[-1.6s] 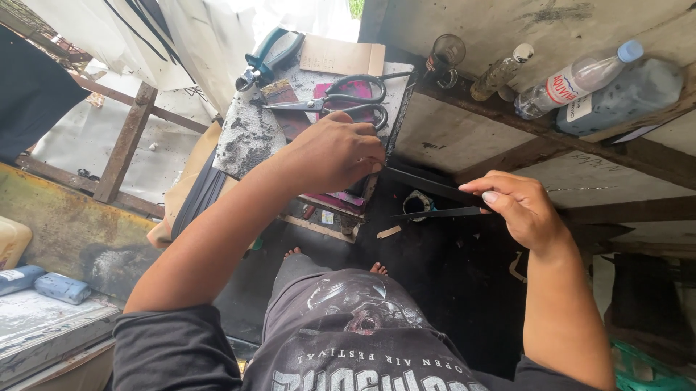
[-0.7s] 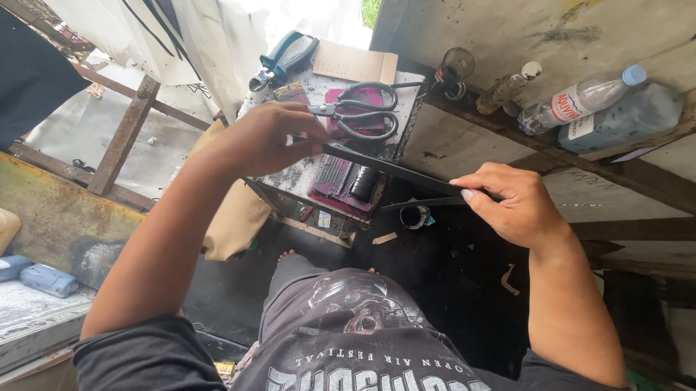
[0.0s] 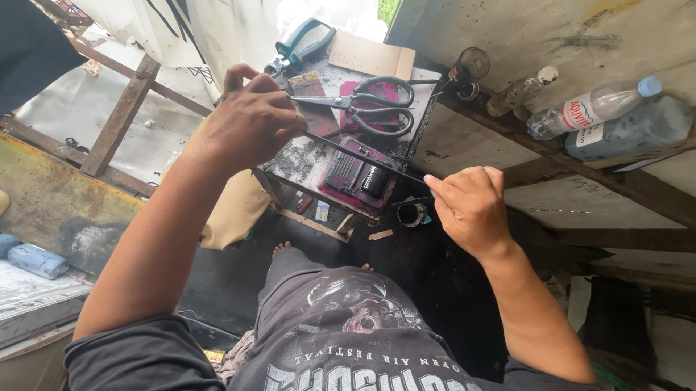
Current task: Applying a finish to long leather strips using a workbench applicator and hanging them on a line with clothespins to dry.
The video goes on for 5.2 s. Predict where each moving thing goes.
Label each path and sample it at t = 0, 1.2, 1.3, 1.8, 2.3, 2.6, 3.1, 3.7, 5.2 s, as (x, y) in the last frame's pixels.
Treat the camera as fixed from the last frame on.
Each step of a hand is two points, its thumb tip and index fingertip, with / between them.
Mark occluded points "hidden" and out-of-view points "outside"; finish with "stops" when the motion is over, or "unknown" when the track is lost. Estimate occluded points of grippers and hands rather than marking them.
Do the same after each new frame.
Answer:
long black leather strip: (402, 174) (428, 190) (437, 195) (481, 214) (522, 232) (546, 260) (557, 250) (571, 267) (538, 283)
left hand: (307, 134)/(301, 140) (333, 148)/(328, 151) (343, 152)/(336, 155) (372, 173)/(376, 174) (417, 191)/(414, 190) (445, 196)/(445, 197) (467, 190)/(468, 192) (525, 210)/(532, 207) (446, 221)/(450, 219)
right hand: (437, 184)/(427, 182) (468, 206)/(453, 203) (475, 210)/(461, 208) (516, 231)/(504, 227) (549, 252)/(545, 239) (573, 276)/(566, 265) (581, 274)/(573, 262) (596, 280)/(565, 269) (571, 258)/(562, 248)

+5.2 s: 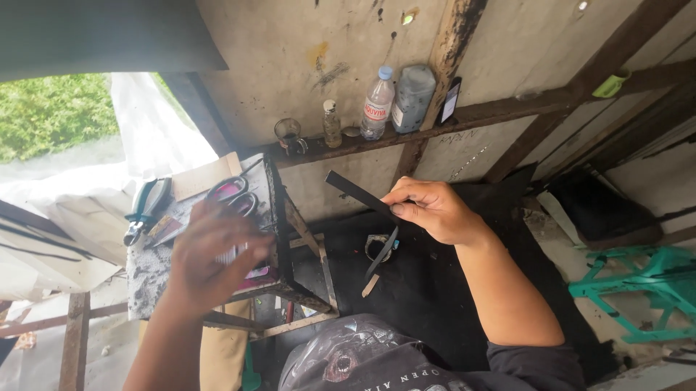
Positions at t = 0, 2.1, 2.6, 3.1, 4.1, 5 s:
long black leather strip: (391, 239) outside outside outside outside outside
right hand: (394, 207)/(384, 205) outside outside outside outside unknown

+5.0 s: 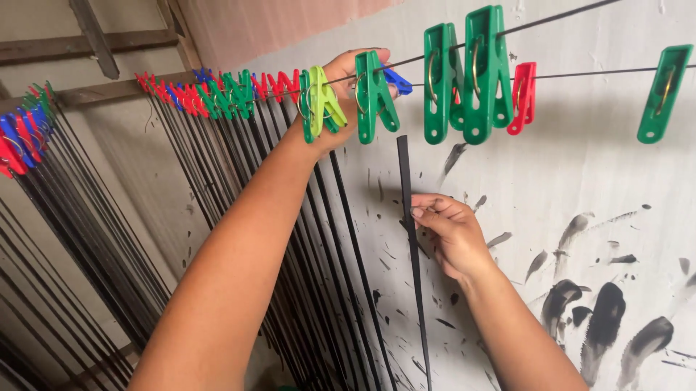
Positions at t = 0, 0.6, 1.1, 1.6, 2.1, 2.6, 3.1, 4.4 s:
long black leather strip: (416, 277) (415, 266) (414, 263) (412, 260) (411, 262) (410, 262) (395, 257) (374, 257)
blue plastic clothespin: (397, 81) (389, 83) (390, 87) (389, 88) (389, 89) (385, 87) (352, 81) (332, 89)
left hand: (386, 95)/(388, 56) (387, 61)/(396, 51) (391, 68)/(395, 55) (382, 55)/(393, 57) (386, 57)/(401, 50) (389, 69)/(388, 51) (354, 73)/(352, 61) (331, 72)/(333, 65)
right hand: (416, 211)/(412, 201) (411, 197)/(406, 189) (404, 199)/(400, 195) (402, 186)/(395, 182) (400, 185)/(392, 176) (397, 181)/(386, 168) (398, 191)/(379, 181) (381, 229)/(360, 229)

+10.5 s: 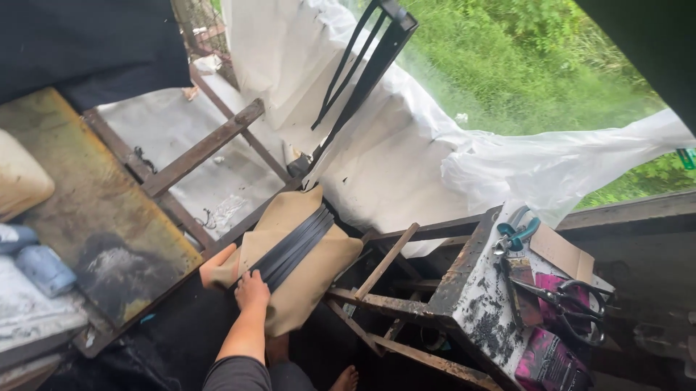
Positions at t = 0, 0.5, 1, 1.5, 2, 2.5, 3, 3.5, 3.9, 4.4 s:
long black leather strip: hidden hidden (303, 258) (369, 341) outside (474, 386) (482, 343) (482, 313) (505, 296) (606, 361)
left hand: (265, 283)/(256, 273) (248, 278)/(253, 274) (289, 288)/(290, 289) (366, 334)/(368, 318) (426, 367)/(426, 340) (431, 335)/(428, 305) (444, 301)/(441, 293) (435, 256)/(423, 264) (439, 230)/(427, 235) (582, 328)/(572, 306)

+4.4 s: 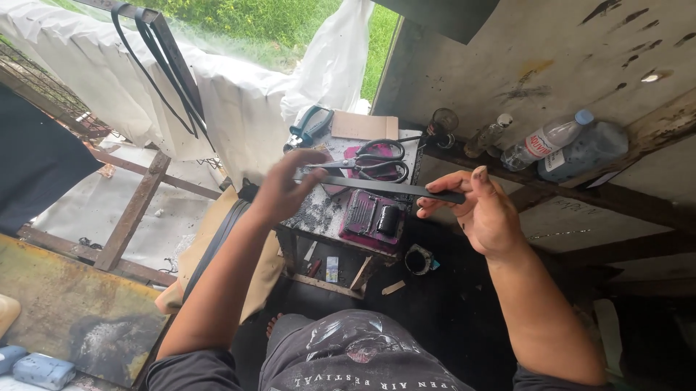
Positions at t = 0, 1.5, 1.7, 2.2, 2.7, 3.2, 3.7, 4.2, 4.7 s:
long black leather strip: (332, 180) (316, 186) (315, 186) (319, 192) (344, 199) (381, 208) (406, 215) (411, 212) (354, 201)
left hand: (324, 168)/(322, 157) (306, 183)/(308, 180) (302, 183)/(305, 180) (307, 187)/(309, 187) (334, 198)/(335, 195) (363, 206)/(368, 207) (395, 213)/(396, 211) (405, 213)/(404, 209) (329, 200)/(331, 193)
right hand: (483, 170)/(431, 188) (399, 211)/(392, 208) (395, 211)/(389, 210) (398, 212)/(393, 212) (429, 219)/(423, 220) (464, 229)/(458, 230) (488, 237)/(482, 236) (435, 220)/(429, 216) (422, 215)/(413, 212)

